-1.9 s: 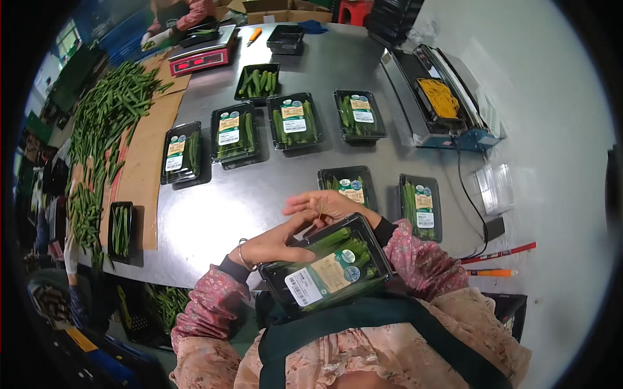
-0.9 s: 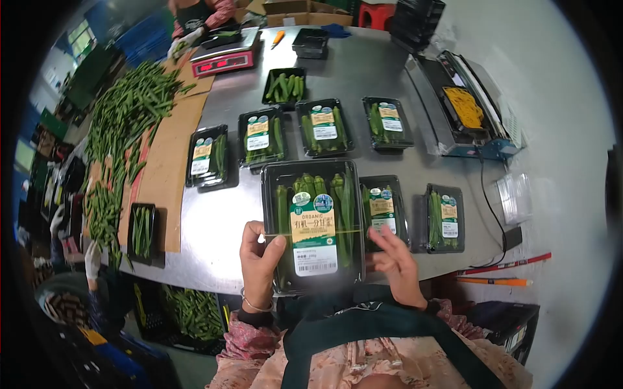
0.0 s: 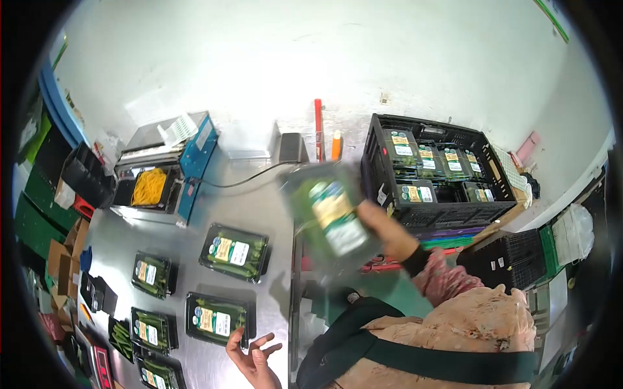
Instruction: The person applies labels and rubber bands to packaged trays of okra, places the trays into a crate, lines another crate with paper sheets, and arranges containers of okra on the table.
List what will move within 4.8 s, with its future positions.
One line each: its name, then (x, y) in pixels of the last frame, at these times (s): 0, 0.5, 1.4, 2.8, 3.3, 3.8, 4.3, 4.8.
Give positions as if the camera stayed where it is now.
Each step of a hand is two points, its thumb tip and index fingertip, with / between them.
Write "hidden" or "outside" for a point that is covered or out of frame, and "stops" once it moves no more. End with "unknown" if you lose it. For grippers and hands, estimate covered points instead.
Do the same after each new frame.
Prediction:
labeled lidded okra tray: (330, 217) (435, 147) hidden hidden hidden hidden hidden hidden
labeled lidded okra tray: (218, 320) (218, 320) (218, 320) (214, 343) (212, 344) (219, 354) (217, 351) (210, 375)
left hand: (254, 349)/(238, 336) (323, 275)/(321, 273) (216, 352)/(221, 351) (221, 358)/(206, 358) (213, 362)/(202, 362) (224, 370)/(212, 370) (222, 368)/(214, 370) outside/(202, 388)
right hand: (358, 225)/(347, 208) (450, 142)/(444, 145) (220, 302)/(215, 289) (206, 323)/(207, 318) (203, 322)/(209, 315) (145, 185)/(148, 183) (144, 178)/(147, 175) (260, 338)/(265, 335)

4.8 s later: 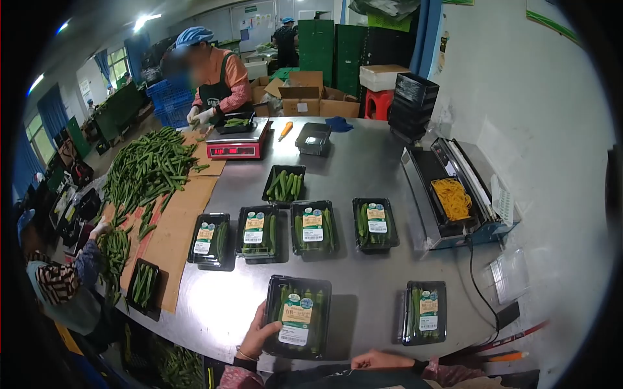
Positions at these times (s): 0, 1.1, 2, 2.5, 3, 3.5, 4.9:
labeled lidded okra tray: (297, 316) (322, 355) (346, 326) (468, 376) hidden hidden hidden
labeled lidded okra tray: (424, 312) (424, 312) (424, 312) (424, 312) (424, 312) (424, 312) (322, 323)
yellow rubber band: hidden (331, 328) (343, 335) (465, 378) hidden hidden hidden
left hand: (280, 325)/(273, 302) (305, 355)/(300, 335) (316, 332)/(308, 320) (444, 385)/(449, 359) (453, 346)/(453, 344) (421, 294)/(419, 290) (301, 334)/(300, 326)
right hand: (358, 368)/(359, 369) (365, 318)/(360, 301) (404, 344)/(419, 316) outside/(471, 381) unknown

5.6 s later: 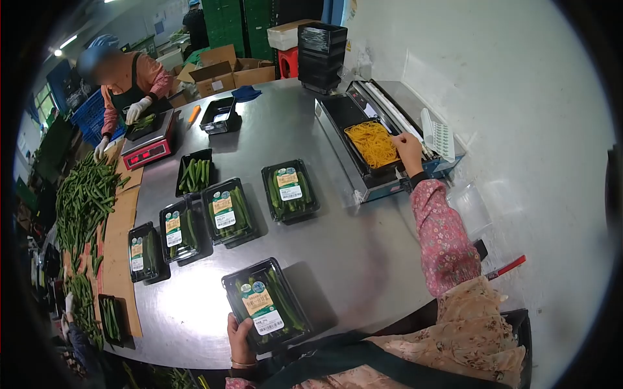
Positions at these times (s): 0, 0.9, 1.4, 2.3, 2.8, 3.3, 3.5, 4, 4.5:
labeled lidded okra tray: (266, 305) (261, 306) (287, 312) (279, 324) (228, 315) (302, 358) outside hidden outside
yellow rubber band: hidden (397, 163) (363, 217) (279, 328) (233, 318) (290, 362) outside hidden outside
left hand: (248, 320)/(246, 311) (244, 319)/(242, 309) (264, 320)/(260, 287) (259, 337)/(244, 328) (217, 327)/(207, 322) (272, 362)/(267, 346) outside/(320, 376) outside outside
right hand: (394, 137)/(398, 141) (401, 155)/(401, 159) (299, 244)/(289, 231) (317, 320)/(310, 308) (348, 328)/(346, 308) (326, 373)/(337, 348) outside/(381, 380) unknown

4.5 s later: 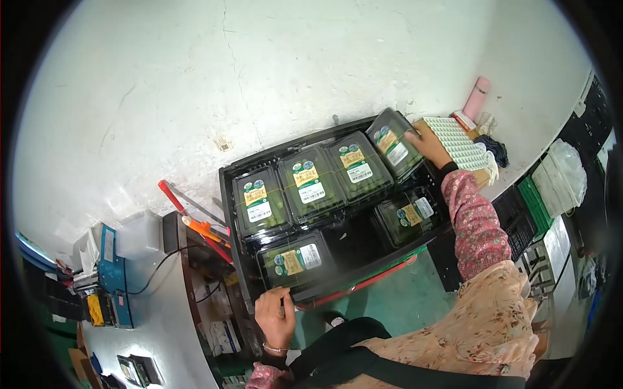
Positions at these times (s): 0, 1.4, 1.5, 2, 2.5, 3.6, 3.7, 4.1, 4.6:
left hand: (285, 295)/(285, 293) outside/(212, 387) outside unknown
right hand: (407, 136)/(410, 127) (304, 224)/(304, 213) (241, 254)/(239, 242) outside outside (133, 381)/(143, 386) (109, 350)/(113, 352) (93, 306)/(94, 304) (93, 303)/(95, 301)

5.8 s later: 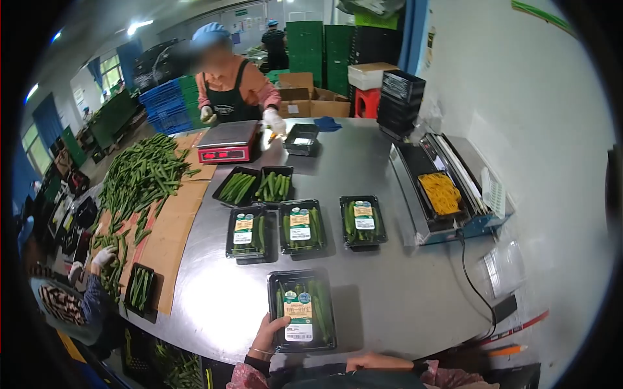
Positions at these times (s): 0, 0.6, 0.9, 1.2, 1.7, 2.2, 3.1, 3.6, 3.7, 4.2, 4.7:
labeled lidded okra tray: (301, 310) (288, 326) (318, 345) (320, 345) (314, 344) (310, 341) (265, 305) (309, 340) (328, 360) hidden outside
yellow rubber band: hidden hidden hidden hidden (326, 321) (317, 330) (271, 311) (299, 347) (321, 362) hidden outside
left hand: (287, 319)/(290, 309) (275, 332)/(281, 309) (301, 347)/(317, 308) (305, 343)/(318, 315) (303, 345)/(298, 326) (296, 343)/(293, 325) (253, 309)/(246, 302) (286, 345)/(281, 333) (302, 356)/(297, 346) outside outside
right hand: (354, 374)/(353, 375) (354, 323)/(346, 318) (312, 298)/(304, 296) (330, 283)/(319, 282) (358, 319)/(368, 296) (350, 334)/(363, 315) (324, 333)/(336, 315) (326, 346)/(340, 338) (348, 369)/(356, 360) unknown

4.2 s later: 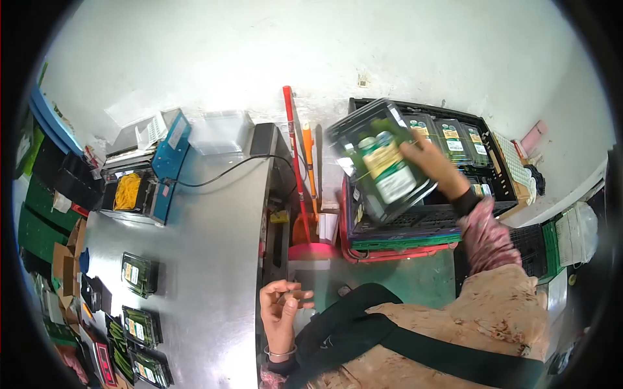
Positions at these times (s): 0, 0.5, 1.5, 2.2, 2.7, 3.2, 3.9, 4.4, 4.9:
labeled lidded okra tray: (383, 160) (403, 181) hidden hidden hidden hidden hidden hidden hidden
labeled lidded okra tray: (149, 368) (149, 368) (149, 368) (149, 368) (149, 367) (155, 361) (204, 362) (200, 364) (195, 359)
labeled lidded okra tray: (140, 327) (140, 327) (140, 327) (140, 327) (140, 327) (149, 326) (204, 294) (210, 286) (210, 286)
yellow rubber band: (386, 170) (406, 183) hidden hidden hidden hidden hidden hidden hidden
left hand: (293, 297)/(284, 283) (304, 272)/(305, 270) (224, 346)/(229, 342) outside (147, 380)/(147, 381) (154, 374)/(154, 376) (203, 377)/(199, 374) (201, 380)/(197, 377) (195, 379)/(192, 375)
right hand: (401, 145)/(398, 137) (400, 167)/(392, 165) (302, 158)/(300, 155) unknown

